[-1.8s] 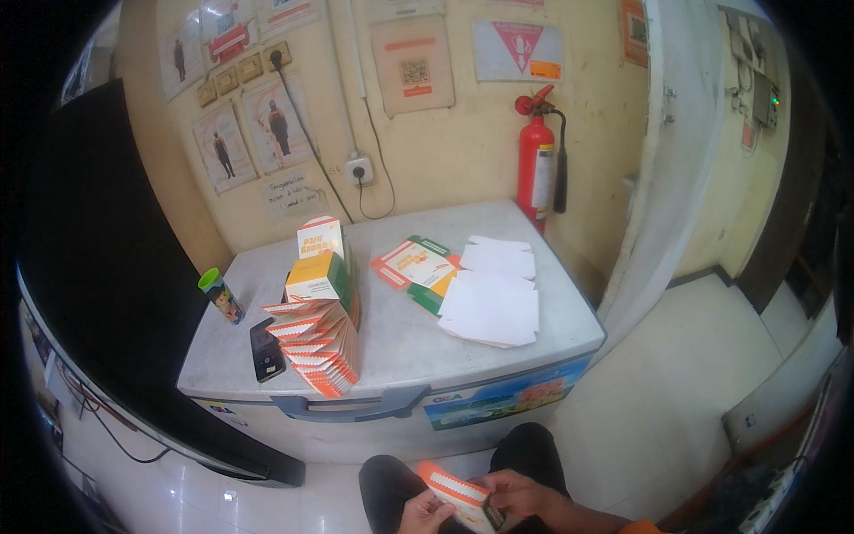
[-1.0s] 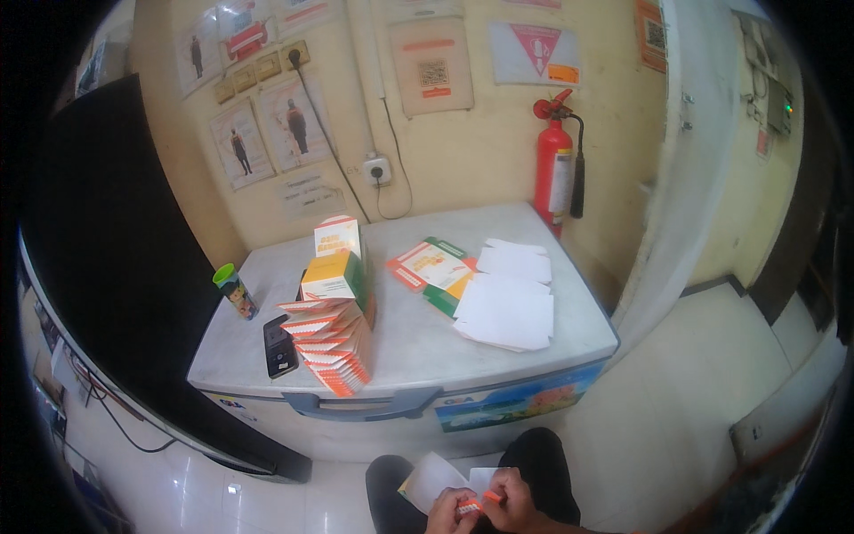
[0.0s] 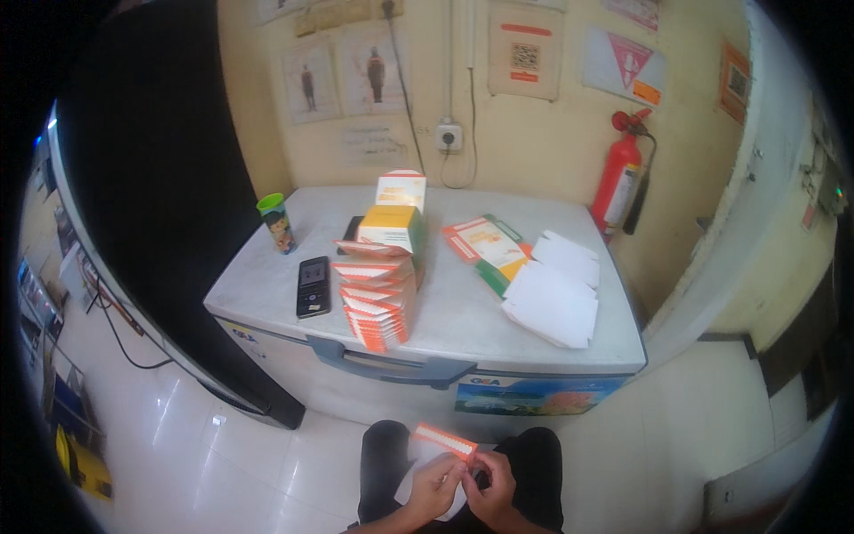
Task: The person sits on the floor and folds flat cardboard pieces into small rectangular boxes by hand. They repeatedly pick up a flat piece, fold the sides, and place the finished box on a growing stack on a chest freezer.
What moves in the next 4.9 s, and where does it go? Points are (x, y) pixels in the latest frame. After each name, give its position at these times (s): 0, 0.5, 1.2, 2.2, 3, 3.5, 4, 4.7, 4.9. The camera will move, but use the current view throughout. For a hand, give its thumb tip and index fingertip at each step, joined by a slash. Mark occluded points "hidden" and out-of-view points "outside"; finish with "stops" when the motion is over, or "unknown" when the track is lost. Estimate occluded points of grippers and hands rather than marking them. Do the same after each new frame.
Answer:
yellow, orange and white cardboard food box: (438, 463) (438, 470) (432, 476) (429, 464) (467, 487) (464, 461) (472, 437) (468, 458) (503, 346)
left hand: (462, 467)/(468, 464) (463, 468)/(464, 460) (459, 477)/(459, 471) (449, 468)/(451, 460) (461, 473)/(458, 466) (448, 471)/(443, 451) (456, 463)/(441, 429) (453, 466)/(434, 420) (411, 347)/(377, 263)
right hand: (461, 475)/(476, 457) (472, 472)/(476, 459) (474, 476)/(473, 463) (460, 475)/(454, 466) (485, 460)/(484, 460) (483, 471)/(473, 457) (485, 449)/(473, 440) (478, 462)/(479, 414) (519, 346)/(526, 309)

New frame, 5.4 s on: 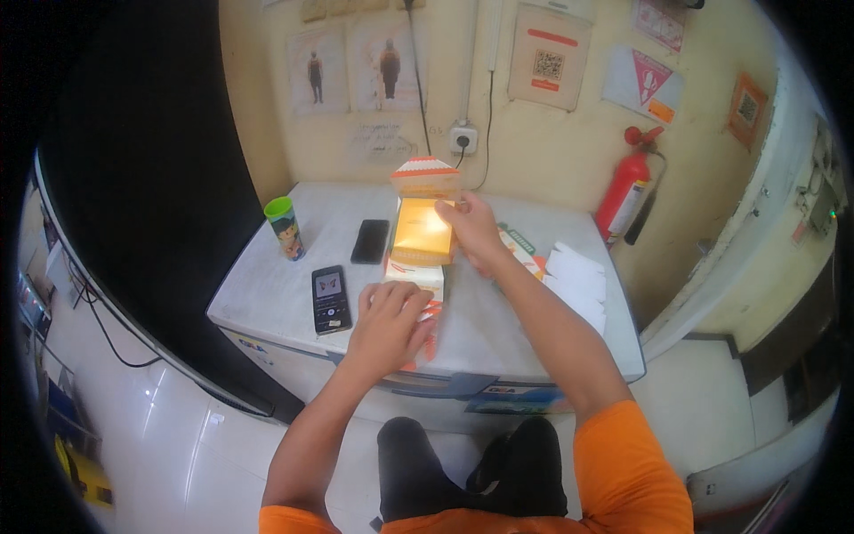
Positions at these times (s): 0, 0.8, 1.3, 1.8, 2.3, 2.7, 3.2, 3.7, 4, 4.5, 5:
yellow, orange and white cardboard food box: (424, 227) (418, 253) (417, 259) (412, 261) (411, 263) (411, 262) (411, 264) (406, 265) (410, 262) (407, 270) (409, 257)
left hand: (429, 327)/(427, 296) (423, 344)/(428, 314) (426, 348)/(425, 316) (420, 336)/(420, 307) (381, 325)/(372, 299) (389, 329)/(359, 289) (408, 353)/(406, 334) (424, 328)/(418, 313) (425, 328)/(421, 306) (425, 332)/(418, 311) (422, 325)/(415, 304)
right hand: (439, 205)/(443, 197) (407, 254)/(411, 217) (405, 280)/(400, 229) (400, 283)/(395, 229) (378, 265)/(391, 233) (377, 264)/(388, 233) (377, 263)/(388, 235) (376, 264)/(385, 233) (384, 242)/(390, 223) (408, 239)/(402, 231) (442, 216)/(439, 203)

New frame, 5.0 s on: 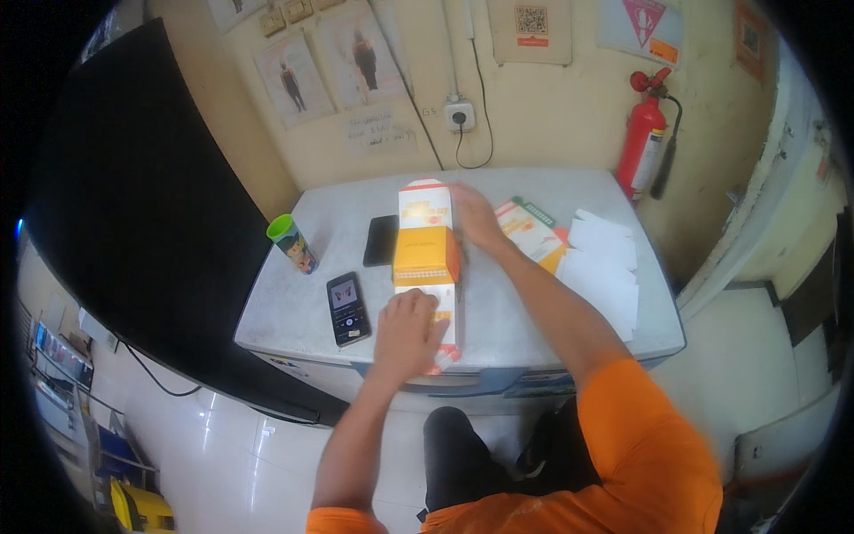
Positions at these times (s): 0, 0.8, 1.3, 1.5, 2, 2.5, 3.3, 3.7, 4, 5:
printed cardboard box blank with white back: (602, 270) (597, 276) (650, 240) (638, 225) (606, 450) (552, 481) (551, 481) (553, 492) (534, 461) (525, 443)
left hand: (442, 324)/(433, 304) (412, 269)/(411, 253) (424, 439)/(424, 429) (471, 463)/(472, 456) (545, 485)/(542, 456) (550, 489)/(538, 437) (550, 491)/(533, 434) (558, 508)/(565, 478) (528, 471)/(531, 456) (525, 457)/(531, 453)
right hand: (451, 203)/(446, 189) (578, 325)/(575, 300) (667, 271)/(666, 264) (671, 267)/(673, 260) (666, 444)/(658, 428) (551, 468)/(553, 461) (550, 486)/(544, 478) (555, 483)/(552, 477) (543, 452)/(539, 446) (513, 446)/(521, 425)

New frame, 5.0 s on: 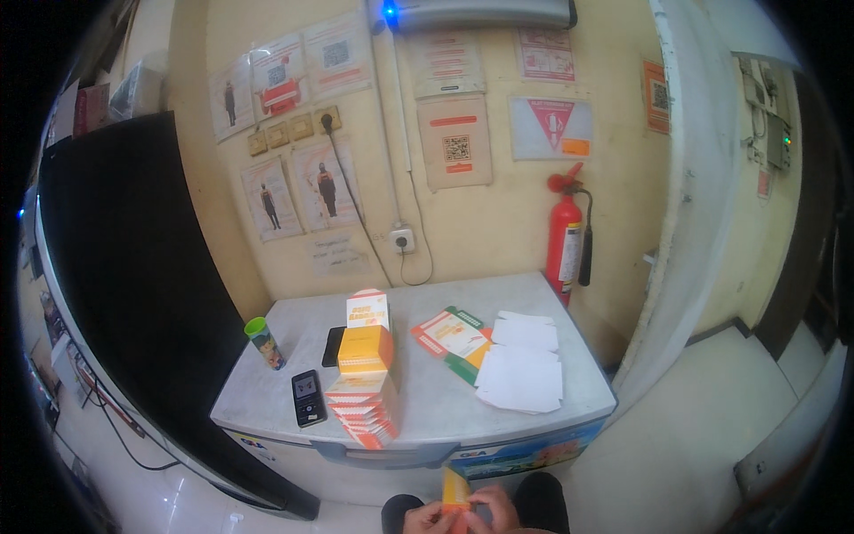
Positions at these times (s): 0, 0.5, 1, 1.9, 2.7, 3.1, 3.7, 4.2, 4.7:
printed cardboard box blank with white back: (455, 497) (443, 492) (437, 491) (469, 482) (453, 506) (454, 515) (461, 519) (469, 523) (457, 528)
left hand: (462, 512)/(469, 510) (449, 500)/(447, 500) (451, 511)/(457, 506) (456, 511)/(459, 507) (444, 506)/(439, 496) (445, 508)/(443, 509) (453, 512)/(462, 506) (458, 517)/(463, 518) (443, 533)/(446, 532)
right hand: (455, 509)/(461, 491) (456, 492)/(444, 492) (465, 510)/(464, 504) (487, 486)/(491, 462) (473, 508)/(472, 502) (464, 522)/(465, 516) (469, 515)/(471, 511) (470, 517)/(473, 511) (471, 517)/(478, 520)

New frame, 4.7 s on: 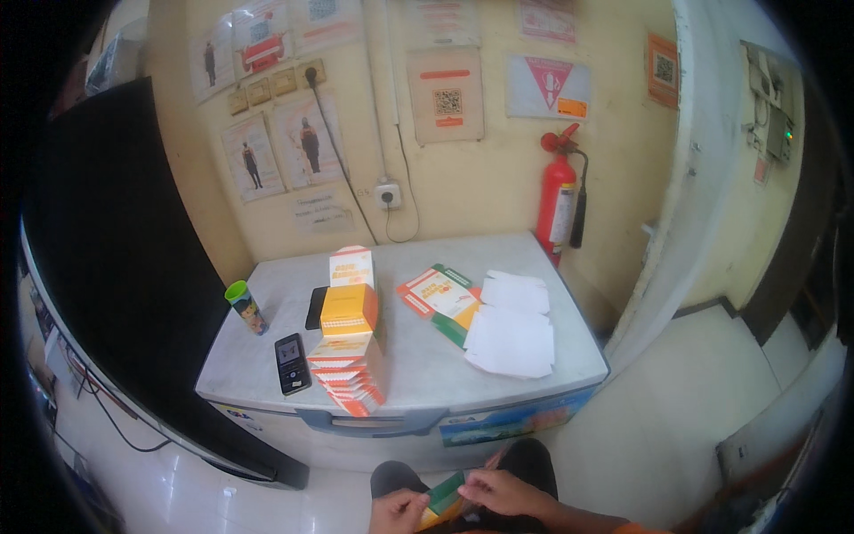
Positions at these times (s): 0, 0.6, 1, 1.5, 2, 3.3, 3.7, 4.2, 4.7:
printed cardboard box blank with white back: (447, 499) (417, 509) (390, 510) (371, 522) (368, 504) (400, 471) (423, 465) (434, 491) (443, 489)
left hand: (433, 505)/(436, 503) (399, 510)/(405, 519) (382, 516)/(398, 529) (390, 524)/(394, 521) (428, 503)/(423, 495) (429, 508)/(419, 493) (409, 510)/(414, 496) (423, 512)/(411, 491) (437, 514)/(439, 520)
right hand: (462, 488)/(468, 490) (444, 520)/(430, 512) outside/(419, 530) (430, 532)/(418, 526) (436, 499)/(433, 491) (465, 463)/(452, 449) (476, 478)/(454, 468) (454, 501)/(451, 496) (451, 509)/(449, 506)

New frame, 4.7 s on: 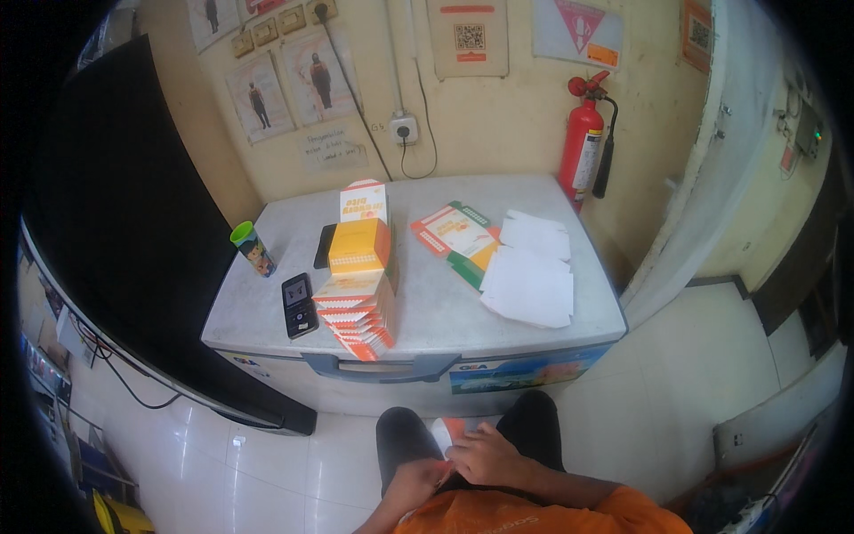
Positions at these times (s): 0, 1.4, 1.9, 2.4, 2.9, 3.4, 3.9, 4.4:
printed cardboard box blank with white back: (450, 441) (424, 450) (469, 476) (472, 446) (478, 443) (495, 458) (500, 467) (484, 447)
left hand: (442, 468)/(444, 473) (437, 453)/(439, 443) (473, 486)/(474, 477) (430, 430)/(423, 410) (443, 422)/(445, 414) (472, 446)/(478, 442) (474, 466)/(480, 456) (460, 448)/(465, 441)
right hand: (456, 463)/(454, 460) (450, 464)/(442, 456) (465, 461)/(463, 456) (506, 403)/(511, 417) (509, 407)/(506, 413) (518, 392)/(511, 387) (502, 400)/(498, 398) (465, 404)/(457, 401)

